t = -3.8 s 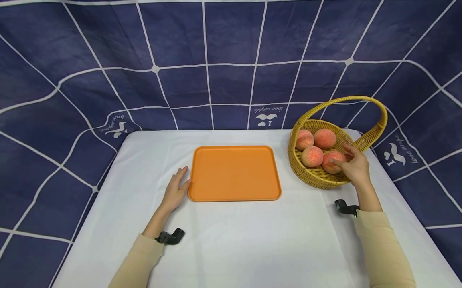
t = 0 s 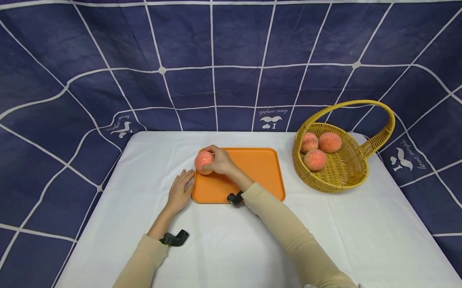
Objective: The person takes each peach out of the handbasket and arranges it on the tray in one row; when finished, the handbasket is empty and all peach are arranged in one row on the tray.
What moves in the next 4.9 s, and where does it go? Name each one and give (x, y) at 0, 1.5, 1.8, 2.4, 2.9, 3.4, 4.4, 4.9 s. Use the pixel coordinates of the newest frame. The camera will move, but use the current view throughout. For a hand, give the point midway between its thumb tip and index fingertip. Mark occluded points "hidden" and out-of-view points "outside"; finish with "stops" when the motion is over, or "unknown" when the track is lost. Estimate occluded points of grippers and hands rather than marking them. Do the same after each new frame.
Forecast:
pink peach: (315, 160) (315, 160) (315, 160) (315, 160) (315, 160) (316, 160) (308, 157) (260, 158)
right hand: (198, 160) (290, 157) (318, 149) (321, 152) (316, 155) (317, 155) (311, 153) (258, 155)

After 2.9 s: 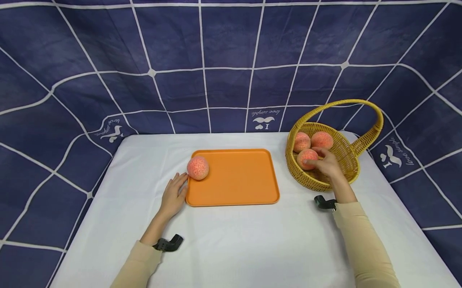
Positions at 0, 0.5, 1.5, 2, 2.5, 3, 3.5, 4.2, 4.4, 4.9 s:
pink peach: (308, 159) (308, 160) (300, 157) (253, 159) (227, 163) (221, 166) stops
right hand: (309, 155) (309, 155) (303, 152) (251, 156) (224, 160) (217, 163) (214, 165) (215, 164) (215, 165) (220, 165)

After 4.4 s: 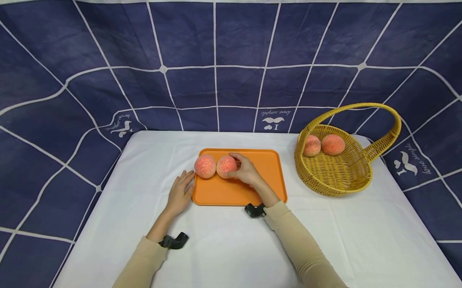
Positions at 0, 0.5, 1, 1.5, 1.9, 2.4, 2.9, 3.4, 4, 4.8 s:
pink peach: (311, 146) (311, 146) (311, 146) (311, 146) (311, 146) (311, 145) (312, 146) (313, 141) (331, 140) (283, 161)
right hand: (223, 165) (229, 164) (290, 153) (334, 129) (322, 131) (313, 137) (311, 142) (313, 138) (334, 136) (284, 160)

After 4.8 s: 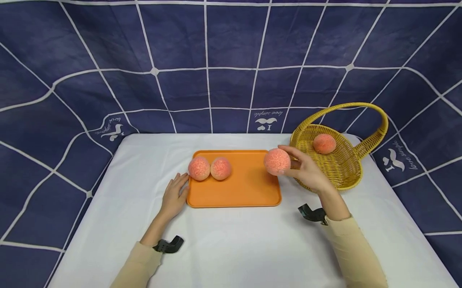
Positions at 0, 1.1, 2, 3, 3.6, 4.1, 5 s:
pink peach: (277, 162) (245, 167) stops
right hand: (278, 160) (243, 164) (240, 165) (287, 147) (335, 126) (331, 129) (327, 138)

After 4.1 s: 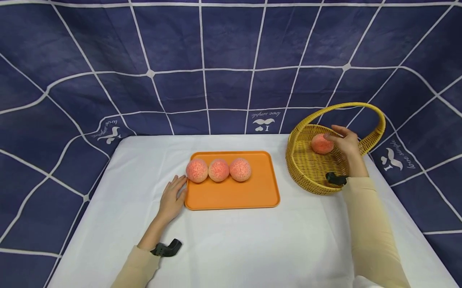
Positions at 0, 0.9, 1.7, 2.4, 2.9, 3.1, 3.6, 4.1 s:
pink peach: (322, 144) (322, 143) (322, 137) (330, 149) (290, 159) (276, 164) (264, 168) (262, 168)
right hand: (329, 129) (325, 138) (327, 134) (334, 146) (293, 157) (278, 162) (265, 165) (263, 167)

